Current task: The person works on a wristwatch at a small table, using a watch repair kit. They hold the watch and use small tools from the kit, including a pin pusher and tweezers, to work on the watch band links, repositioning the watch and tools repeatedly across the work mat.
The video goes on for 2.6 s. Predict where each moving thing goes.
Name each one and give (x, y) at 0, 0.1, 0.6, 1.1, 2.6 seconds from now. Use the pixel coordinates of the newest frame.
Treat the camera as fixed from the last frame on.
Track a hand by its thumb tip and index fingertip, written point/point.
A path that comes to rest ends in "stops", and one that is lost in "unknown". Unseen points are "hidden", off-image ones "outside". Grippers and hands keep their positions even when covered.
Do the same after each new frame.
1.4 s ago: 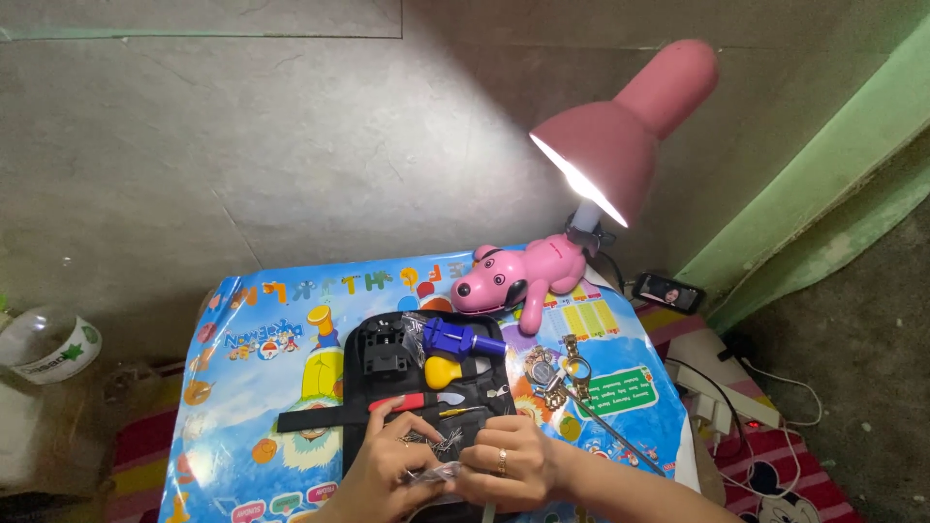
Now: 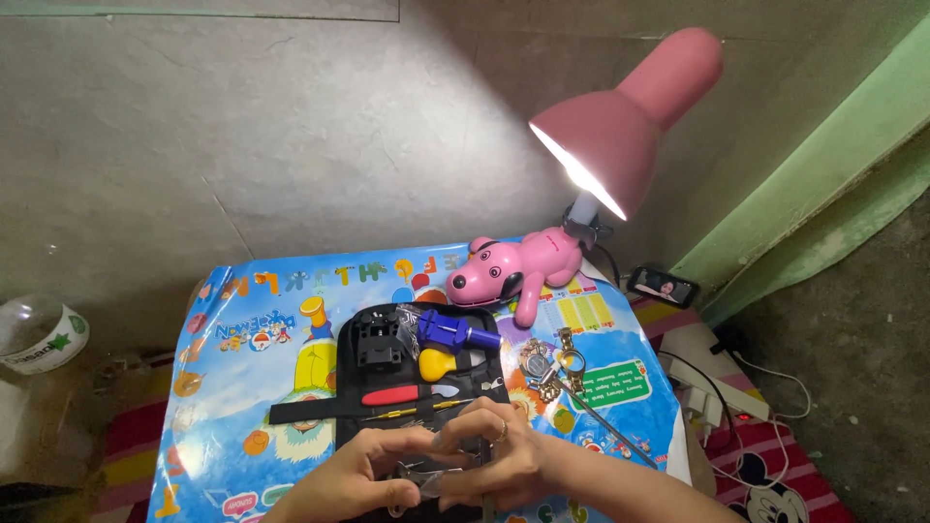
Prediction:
small clear plastic box: (426, 475) (428, 480) (422, 477) (404, 407) (405, 395)
metal tweezers: (488, 497) (492, 498) (490, 475) (504, 417) (471, 396)
left hand: (422, 497)/(451, 455) (427, 499)/(459, 461) (425, 484)/(453, 447) (389, 424)/(414, 389) (393, 414)/(414, 381)
right hand: (446, 496)/(444, 488) (447, 499)/(446, 492) (446, 484)/(440, 477) (508, 392)/(467, 419) (445, 413)/(438, 406)

